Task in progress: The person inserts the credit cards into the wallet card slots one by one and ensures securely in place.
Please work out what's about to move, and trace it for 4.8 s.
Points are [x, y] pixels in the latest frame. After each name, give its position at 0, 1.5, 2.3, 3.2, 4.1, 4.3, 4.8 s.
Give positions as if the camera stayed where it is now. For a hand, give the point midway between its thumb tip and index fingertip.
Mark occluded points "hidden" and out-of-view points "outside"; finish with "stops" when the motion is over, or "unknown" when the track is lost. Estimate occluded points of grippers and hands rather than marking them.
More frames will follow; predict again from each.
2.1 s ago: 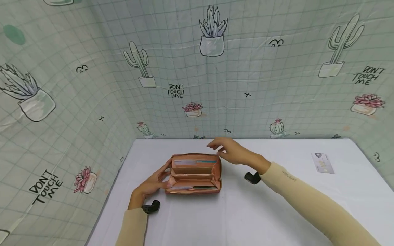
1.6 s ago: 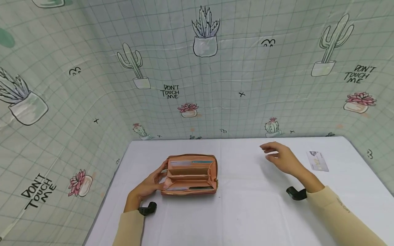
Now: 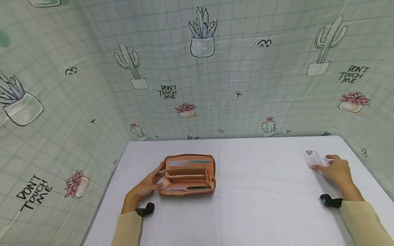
pale silver credit card: [314, 160] [286, 163] [249, 157] [209, 150] [198, 157] stops
right hand: [320, 160] [292, 160] [255, 155] [216, 149] [206, 153] [205, 154] [202, 156]

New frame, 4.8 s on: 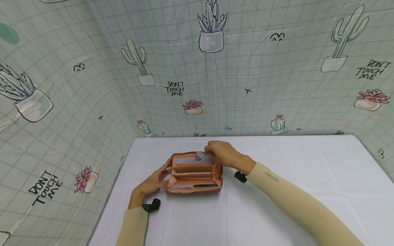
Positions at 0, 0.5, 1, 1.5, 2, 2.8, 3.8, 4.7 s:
right hand: [209, 154] [210, 154] [209, 157] [209, 155] [209, 157] [210, 158] [212, 158] [254, 164]

